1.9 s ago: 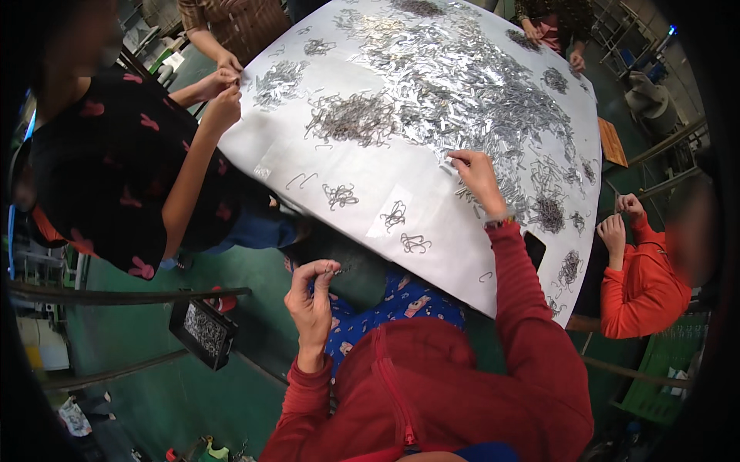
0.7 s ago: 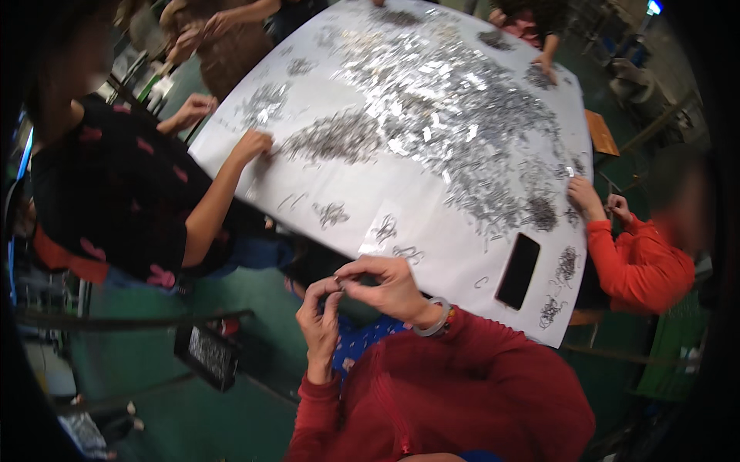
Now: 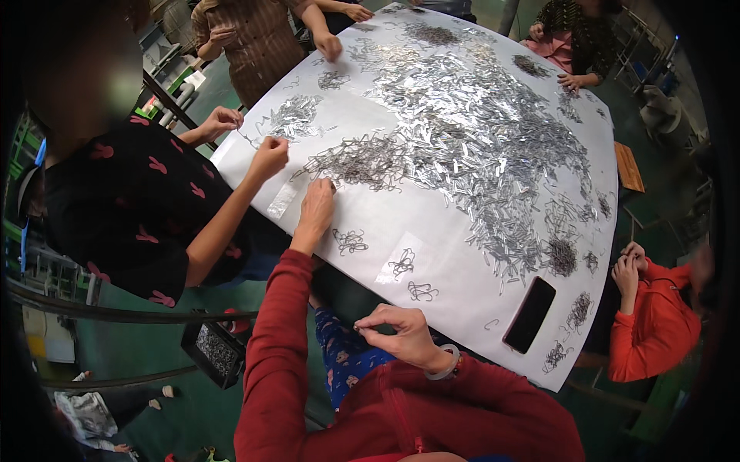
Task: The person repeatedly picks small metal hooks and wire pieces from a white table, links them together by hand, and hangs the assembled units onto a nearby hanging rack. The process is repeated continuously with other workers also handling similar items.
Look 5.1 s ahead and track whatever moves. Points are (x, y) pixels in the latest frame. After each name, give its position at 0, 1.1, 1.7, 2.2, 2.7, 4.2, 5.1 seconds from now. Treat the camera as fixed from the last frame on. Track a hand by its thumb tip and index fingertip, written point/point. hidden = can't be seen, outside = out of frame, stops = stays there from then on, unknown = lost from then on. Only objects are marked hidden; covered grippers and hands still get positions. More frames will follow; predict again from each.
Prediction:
chain of metal hooks and clips: (356, 331) (357, 315) (339, 323) (348, 345) (351, 328) (343, 334) (343, 320)
left hand: (332, 190)/(330, 190) (339, 313)/(340, 311) (321, 323)/(323, 319) (330, 333)/(331, 330) (345, 328)/(345, 323) (300, 187)/(298, 186) (343, 318)/(340, 314)
right hand: (366, 332)/(358, 325) (419, 161)/(425, 138) (457, 238)/(450, 209) (462, 226)/(459, 222) (419, 244)/(413, 233) (350, 333)/(340, 325) (354, 325)/(345, 314)

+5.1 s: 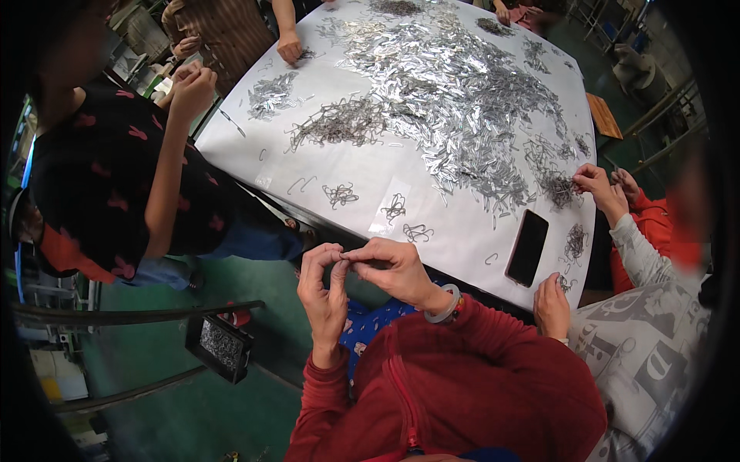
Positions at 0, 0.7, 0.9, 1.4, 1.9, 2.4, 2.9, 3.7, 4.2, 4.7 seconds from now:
chain of metal hooks and clips: (345, 261) (352, 275) (351, 269) (346, 261) (334, 255) (337, 259) (329, 243) (343, 271) (354, 257) (352, 260)
left hand: (344, 258)/(341, 255) (338, 275)/(341, 271) (340, 270)/(341, 264) (347, 261)/(343, 257) (287, 193)/(288, 189) (292, 142)/(288, 142) (323, 247)/(316, 244) (332, 263)/(330, 261) (349, 263)/(346, 259) (350, 267)/(345, 260)
right hand: (356, 266)/(346, 254) (454, 191)/(445, 180) (458, 185)/(452, 176) (352, 250)/(341, 234) (347, 263)/(338, 254) (346, 253)/(338, 245) (335, 245)/(327, 238) (450, 182)/(443, 171) (370, 228)/(361, 222) (356, 258)/(349, 248)

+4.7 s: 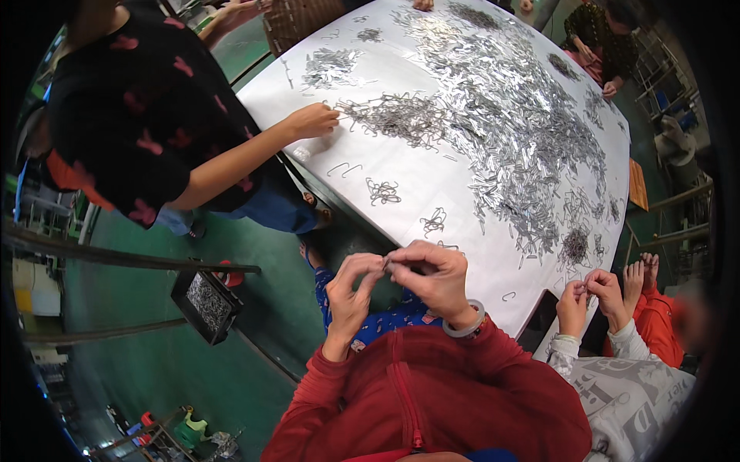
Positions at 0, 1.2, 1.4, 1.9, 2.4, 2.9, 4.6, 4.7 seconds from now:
chain of metal hooks and clips: (386, 268) (365, 287) (356, 279) (338, 269) (332, 267) (286, 286) outside hidden
left hand: (380, 272)/(377, 265) (417, 124)/(417, 123) (397, 127)/(396, 124) (338, 227)/(334, 218) (319, 219)/(316, 210) (210, 200)/(213, 185) unknown
right hand: (394, 268)/(390, 257) (380, 276)/(375, 267) (371, 257)/(366, 248) (352, 225)/(346, 212) (337, 220)/(327, 204) (548, 125)/(543, 106) (470, 181)/(467, 171) (466, 181)/(464, 171)

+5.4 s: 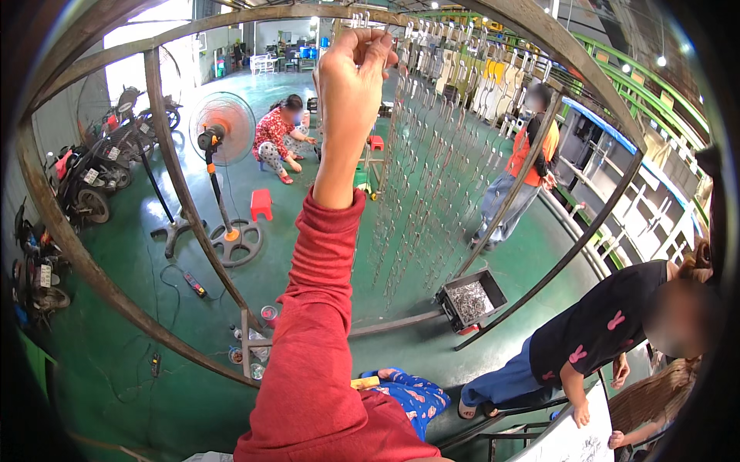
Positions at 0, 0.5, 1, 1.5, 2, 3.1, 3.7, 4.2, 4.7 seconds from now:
small wire hook: hidden hidden hidden hidden outside (514, 453) (483, 373) (447, 338) (324, 295)
left hand: (390, 39)/(384, 38) outside outside (342, 246)/(370, 222) outside (511, 449)/(514, 449) (479, 371)/(477, 367) (439, 341)/(437, 336) (326, 302)/(323, 299)
right hand: outside outside outside outside outside/(478, 459) (505, 457)/(513, 456) (479, 380)/(490, 371) (442, 349)/(447, 339) (358, 305)/(363, 291)

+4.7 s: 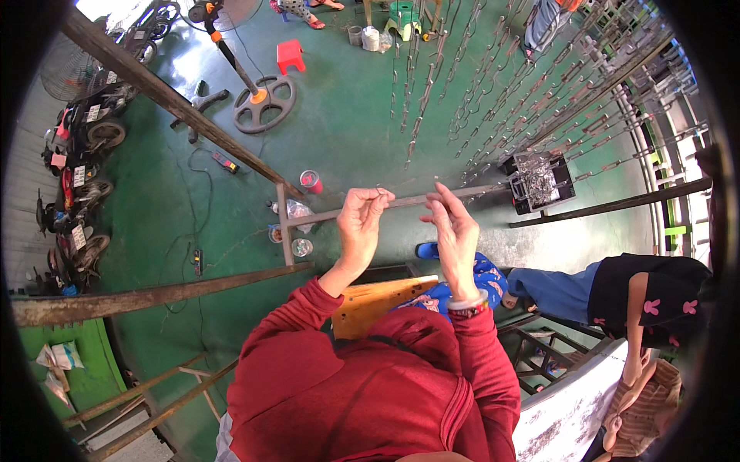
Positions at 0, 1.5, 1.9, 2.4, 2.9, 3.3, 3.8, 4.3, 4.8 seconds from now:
small wire hook: (383, 189) (403, 170) (401, 173) (411, 181) hidden hidden hidden hidden hidden
left hand: (385, 200)/(381, 195) (398, 177)/(395, 173) (393, 178)/(389, 174) (407, 186)/(405, 185) (382, 161)/(376, 148) (403, 241)/(401, 238) (536, 425)/(535, 428) (534, 426)/(534, 428) (540, 410)/(539, 410)
right hand: (431, 205)/(438, 182) (406, 172)/(405, 163) (406, 171)/(408, 166) (416, 176)/(414, 171) (409, 214)/(409, 184) (536, 400)/(540, 386) outside outside (477, 455)/(478, 455)

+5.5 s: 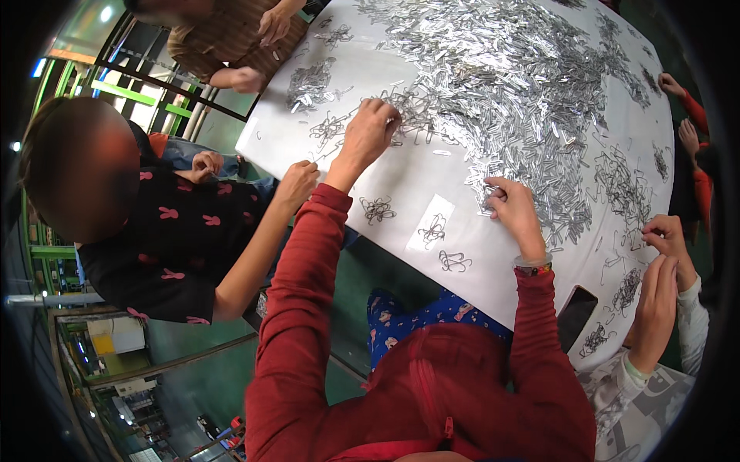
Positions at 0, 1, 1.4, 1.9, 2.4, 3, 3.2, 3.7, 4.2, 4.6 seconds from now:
curved wire hook: (395, 117) (392, 184) (423, 246) (427, 256) (411, 225) (411, 225) (387, 251) (346, 297) (339, 304) (329, 310)
flat silver metal clip: hidden hidden (479, 205) (434, 259) (420, 234) (417, 234) (385, 254) (344, 299) (338, 306) (328, 313)
left hand: (396, 127)/(395, 124) (394, 193)/(393, 192) (420, 251)/(421, 247) (426, 259)/(427, 254) (410, 231)/(414, 227) (409, 231)/(408, 227) (372, 253)/(374, 248) (339, 299)/(339, 296) (331, 305)/(329, 303) (322, 313)/(321, 309)
right hand: (491, 199)/(487, 187) (476, 216)/(473, 208) (487, 215)/(481, 213) (438, 261)/(433, 247) (425, 237)/(418, 227) (421, 237)/(413, 229) (412, 239)/(400, 218) (415, 176)/(413, 175) (400, 173)/(401, 174) (436, 192)/(442, 188)

